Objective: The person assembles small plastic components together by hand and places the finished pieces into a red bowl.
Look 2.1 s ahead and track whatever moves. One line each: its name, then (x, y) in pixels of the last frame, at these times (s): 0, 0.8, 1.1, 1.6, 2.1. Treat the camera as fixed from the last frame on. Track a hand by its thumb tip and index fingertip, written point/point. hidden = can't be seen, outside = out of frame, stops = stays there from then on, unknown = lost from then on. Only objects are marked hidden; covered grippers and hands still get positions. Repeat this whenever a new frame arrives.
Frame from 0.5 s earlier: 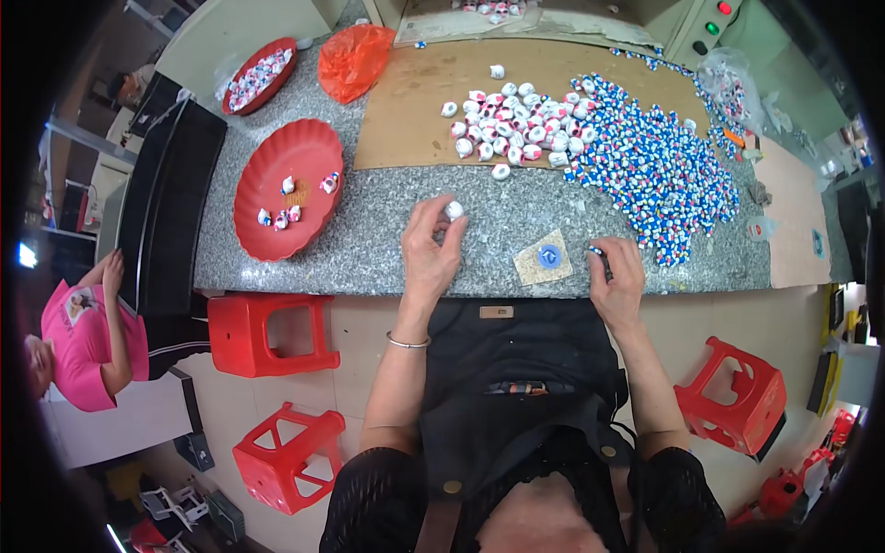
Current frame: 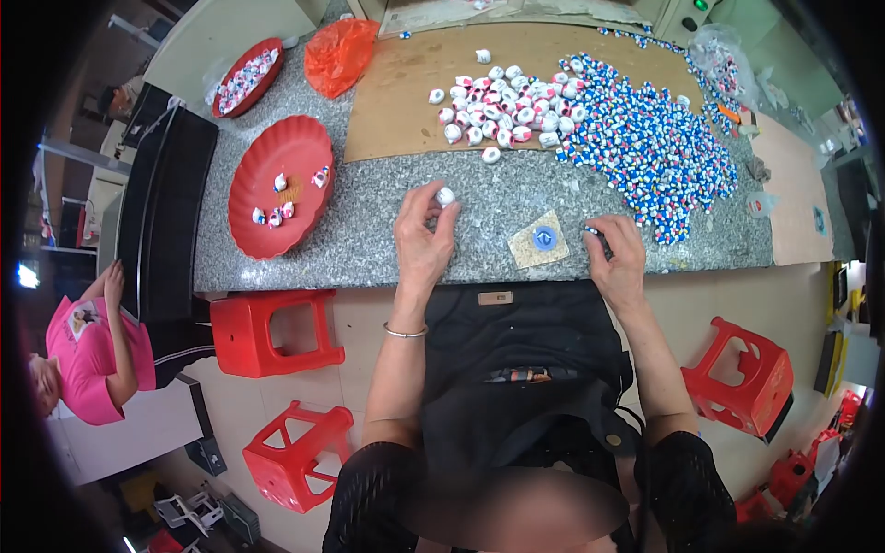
left hand: (455, 206)/(445, 185) (444, 207)/(436, 184) (441, 200)/(426, 176) (449, 204)/(439, 181) (449, 207)/(440, 186)

